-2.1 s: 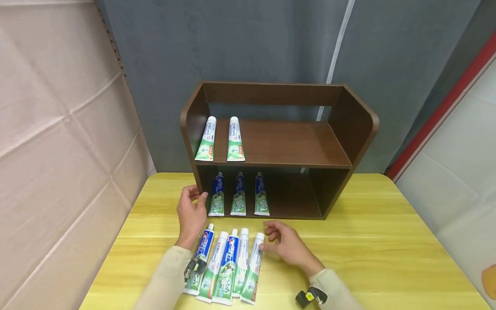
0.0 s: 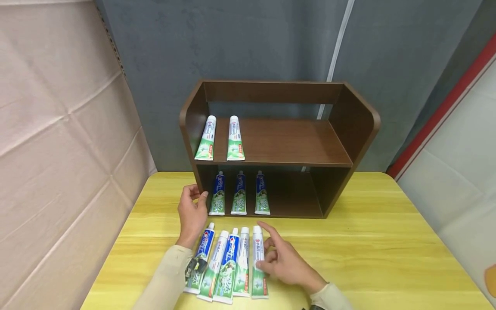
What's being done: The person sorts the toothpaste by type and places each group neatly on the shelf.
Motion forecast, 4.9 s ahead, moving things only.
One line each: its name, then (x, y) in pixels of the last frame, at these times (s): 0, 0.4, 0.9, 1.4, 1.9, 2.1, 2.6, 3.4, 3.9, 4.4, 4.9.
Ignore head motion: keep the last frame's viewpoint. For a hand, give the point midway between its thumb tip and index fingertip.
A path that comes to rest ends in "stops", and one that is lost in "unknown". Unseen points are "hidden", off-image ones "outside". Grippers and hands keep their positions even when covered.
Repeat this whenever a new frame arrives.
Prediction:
white and green toothpaste tube: (259, 263) (261, 261) (264, 253) (267, 244) (269, 235) (270, 230) (273, 208) (272, 172) (268, 150) (266, 137) (263, 136)
right hand: (257, 246) (256, 255) (261, 253) (264, 244) (266, 234) (267, 229) (272, 208) (270, 172) (265, 146) (263, 133) (260, 132)

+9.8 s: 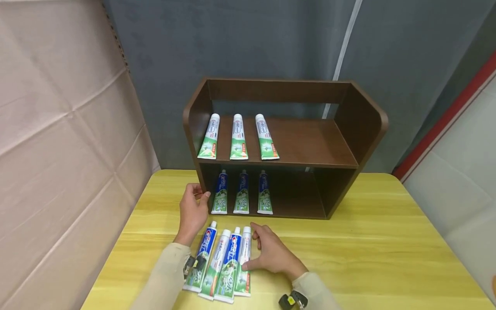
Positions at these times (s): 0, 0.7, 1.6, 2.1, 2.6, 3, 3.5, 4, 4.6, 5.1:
white and green toothpaste tube: (245, 262) (246, 262) (249, 260) (257, 252) (266, 244) (274, 239) (287, 218) (295, 192) (299, 161) (300, 142)
right hand: (245, 246) (245, 248) (246, 250) (253, 250) (262, 241) (270, 236) (284, 214) (295, 187) (299, 155) (298, 135)

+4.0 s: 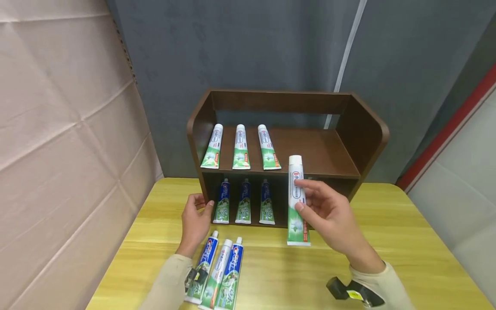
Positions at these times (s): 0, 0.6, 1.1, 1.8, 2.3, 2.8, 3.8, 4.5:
white and green toothpaste tube: (297, 201) (301, 170) (302, 152) (296, 142) (292, 145) stops
right hand: (297, 196) (301, 164) (300, 145) (295, 137) (290, 140) (289, 142) (294, 148) (300, 162)

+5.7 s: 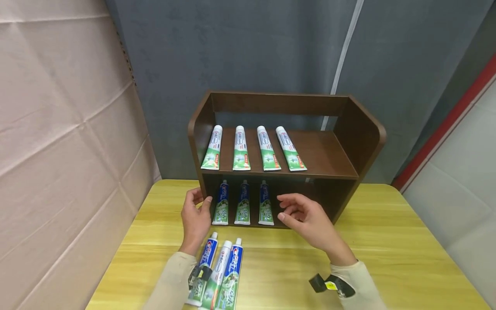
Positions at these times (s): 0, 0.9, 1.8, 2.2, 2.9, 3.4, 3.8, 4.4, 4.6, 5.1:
blue and green toothpaste tube: (232, 276) (232, 276) (232, 276) (231, 275) (232, 276) (237, 277) (241, 272) (253, 261) (257, 255) (270, 240)
right hand: (278, 210) (248, 236) (234, 254) (233, 260) (233, 260) (237, 261) (241, 260) (250, 261) (256, 255) (270, 240)

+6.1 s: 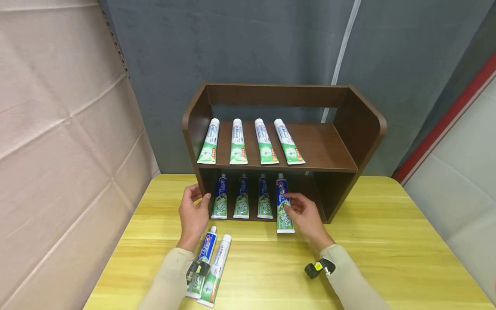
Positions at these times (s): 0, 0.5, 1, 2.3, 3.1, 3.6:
right hand: (284, 203) (283, 194) (285, 194) (284, 200) (266, 214) (244, 233)

